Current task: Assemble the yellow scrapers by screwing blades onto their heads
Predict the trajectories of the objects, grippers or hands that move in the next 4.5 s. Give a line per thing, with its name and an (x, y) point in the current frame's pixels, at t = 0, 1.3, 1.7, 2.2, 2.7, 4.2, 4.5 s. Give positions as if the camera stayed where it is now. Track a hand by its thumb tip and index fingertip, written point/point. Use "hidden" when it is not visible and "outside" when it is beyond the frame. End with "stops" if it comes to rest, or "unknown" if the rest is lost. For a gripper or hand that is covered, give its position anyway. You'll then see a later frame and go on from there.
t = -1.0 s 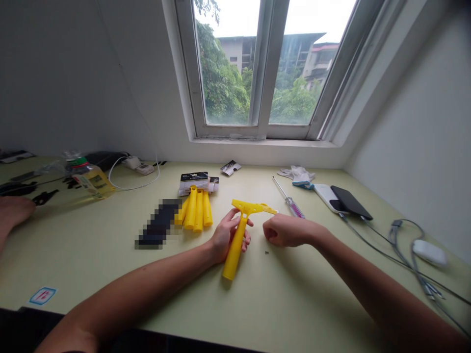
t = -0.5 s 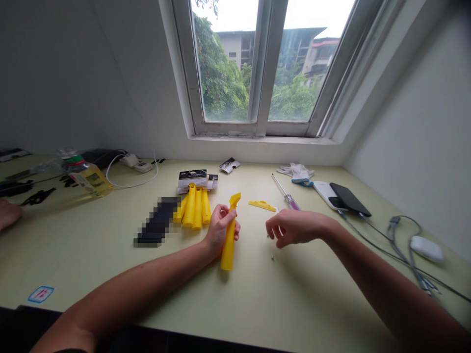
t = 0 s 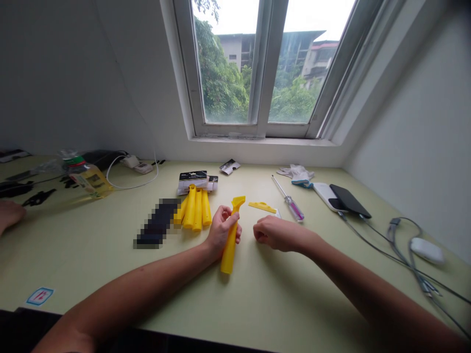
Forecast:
yellow scraper handle: (230, 241) (232, 240) (234, 243) (240, 255) (240, 259) (228, 269) (228, 270)
metal scraper blade: hidden (283, 223) (282, 206) (267, 217) (268, 220) (247, 222) (247, 223)
left hand: (240, 212)/(231, 214) (238, 213)/(232, 214) (247, 221)/(241, 213) (259, 238)/(256, 219) (261, 242)/(260, 225) (248, 221)/(242, 227) (246, 218)/(241, 227)
right hand: (264, 239)/(263, 245) (282, 222)/(280, 207) (280, 198)/(280, 184) (260, 208)/(251, 189) (260, 214)/(247, 190) (252, 228)/(253, 229) (253, 227)/(253, 228)

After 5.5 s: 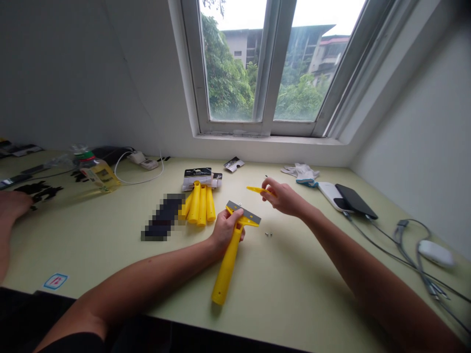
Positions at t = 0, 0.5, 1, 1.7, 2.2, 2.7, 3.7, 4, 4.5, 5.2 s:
yellow blade clamp plate: (260, 191) (241, 203) (238, 207) (238, 198) (235, 208) (236, 211) (242, 216) (244, 215) stops
left hand: (244, 208)/(239, 216) (242, 205)/(237, 213) (241, 205)/(237, 213) (241, 207)/(236, 213) (240, 208)/(236, 213) (236, 212)/(237, 215) (242, 214)/(240, 217) (245, 215)/(243, 216) (250, 215)/(245, 216) (251, 216)/(246, 217)
right hand: (262, 194)/(260, 192) (250, 206)/(239, 205) (247, 210)/(236, 209) (252, 202)/(240, 199) (245, 210)/(234, 207) (248, 216)/(234, 214) (243, 213)/(239, 211) (244, 213)/(241, 210) (245, 213)/(242, 209) (255, 214)/(253, 215)

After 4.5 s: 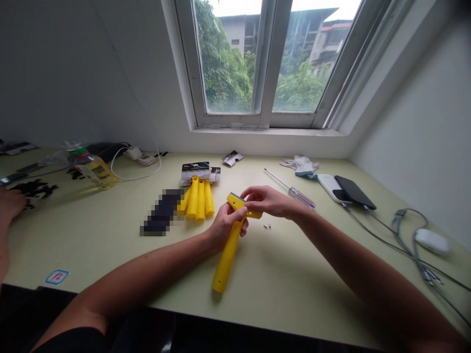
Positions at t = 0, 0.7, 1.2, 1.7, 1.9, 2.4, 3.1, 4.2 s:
yellow scraper handle: (230, 246) (229, 246) (228, 248) (227, 248) (227, 249) (228, 250) (227, 239) (232, 214)
metal scraper blade: (244, 201) (246, 202) (247, 204) (249, 205) (248, 205) (248, 204) (242, 198) (235, 172)
yellow blade clamp plate: (244, 207) (244, 207) (246, 209) (247, 211) (247, 211) (246, 210) (240, 202) (235, 179)
left hand: (248, 208)/(244, 209) (249, 209)/(245, 211) (250, 212)/(248, 213) (252, 214)/(249, 212) (247, 208)/(245, 210) (246, 206)/(242, 209) (244, 198)/(240, 206) (242, 180)/(243, 184)
right hand: (243, 206)/(241, 203) (254, 207)/(251, 209) (255, 210)/(254, 211) (247, 208)/(249, 207) (245, 209)/(247, 205) (246, 211)/(244, 203) (251, 197)/(252, 190) (250, 189)/(250, 192)

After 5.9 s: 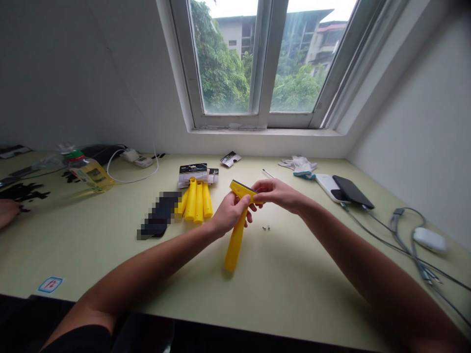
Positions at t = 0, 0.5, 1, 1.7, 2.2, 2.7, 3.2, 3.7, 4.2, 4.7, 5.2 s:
yellow scraper handle: (238, 230) (240, 225) (238, 223) (225, 216) (229, 220) (233, 226) stops
metal scraper blade: (247, 187) (253, 186) (253, 186) (244, 181) (252, 187) (259, 193) (256, 193) (257, 200) stops
purple-handled screwdriver: (272, 176) (272, 176) (272, 176) (272, 176) (272, 176) (272, 176) (272, 176) (284, 179) (294, 180) (306, 165) (300, 168)
small metal screw: (264, 228) (264, 228) (264, 228) (264, 228) (266, 198) (252, 193) (249, 194) (250, 200) stops
left hand: (252, 195)/(250, 198) (255, 209)/(265, 197) (253, 208)/(265, 201) (244, 188)/(238, 188) (249, 193)/(245, 191) (253, 199)/(251, 198) (251, 200)/(249, 199) (253, 203)/(251, 203) (252, 203)/(248, 204) stops
right hand: (253, 200)/(251, 197) (258, 197)/(257, 195) (259, 195)/(256, 195) (276, 231)/(267, 225) (270, 203)/(266, 205) (254, 195)/(252, 196) (252, 196)/(252, 195) (263, 186)/(261, 181) (293, 183)/(292, 170) (316, 153)/(329, 140) (307, 157)/(321, 148)

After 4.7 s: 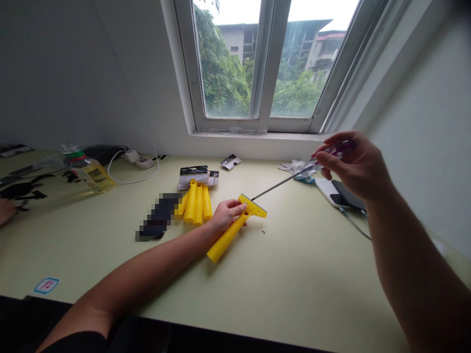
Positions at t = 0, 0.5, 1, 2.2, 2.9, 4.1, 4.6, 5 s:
yellow scraper handle: (232, 230) (232, 232) (231, 231) (233, 236) (232, 234) (235, 234) (237, 237) (238, 239)
metal scraper blade: (255, 202) (255, 203) (255, 204) (251, 203) (249, 201) (264, 203) (269, 209) (271, 212)
purple-handled screwdriver: (306, 169) (300, 171) (301, 171) (292, 179) (286, 184) (304, 205) (303, 209) (304, 209)
small metal screw: (247, 202) (247, 202) (247, 202) (243, 203) (241, 201) (249, 201) (254, 206) (255, 209)
left hand: (249, 206)/(247, 206) (250, 207)/(247, 207) (250, 206)/(247, 209) (249, 207)/(244, 207) (248, 207)/(242, 204) (253, 211)/(254, 203) (258, 218)/(258, 210) (259, 219)/(259, 210)
right hand: (316, 158)/(328, 145) (307, 161)/(321, 152) (310, 164)/(325, 152) (302, 169)/(309, 158) (302, 172)/(304, 159) (274, 206)/(270, 202) (275, 211)/(269, 210) (274, 212)/(271, 212)

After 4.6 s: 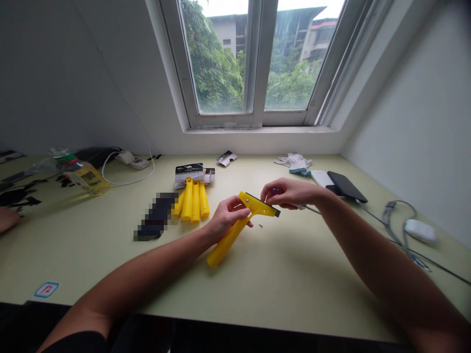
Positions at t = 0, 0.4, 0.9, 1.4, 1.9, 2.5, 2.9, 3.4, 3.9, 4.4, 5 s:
metal scraper blade: (263, 203) (265, 206) (265, 205) (264, 205) (263, 206) (264, 206) (255, 199) (257, 203) (257, 204) (258, 204) (252, 200)
purple-handled screwdriver: (296, 201) (296, 202) (296, 203) (295, 203) (295, 205) (295, 203) (295, 191) (289, 184) (283, 183) (282, 184) (281, 180)
left hand: (252, 212)/(252, 205) (253, 214)/(254, 205) (255, 216)/(256, 206) (255, 217)/(256, 208) (256, 219)/(256, 210) (255, 217)/(254, 208) (250, 209)/(248, 203) (252, 212)/(248, 207) (253, 212)/(249, 208) (253, 212)/(248, 208) (252, 208)/(241, 207)
right hand: (269, 205)/(264, 204) (268, 206)/(265, 206) (266, 204)/(265, 206) (265, 204)/(264, 207) (265, 205)/(264, 208) (264, 204)/(263, 208) (268, 177)/(269, 179) (334, 131)/(330, 159) (335, 139)/(309, 160) (323, 135)/(313, 160) (302, 167)/(294, 158)

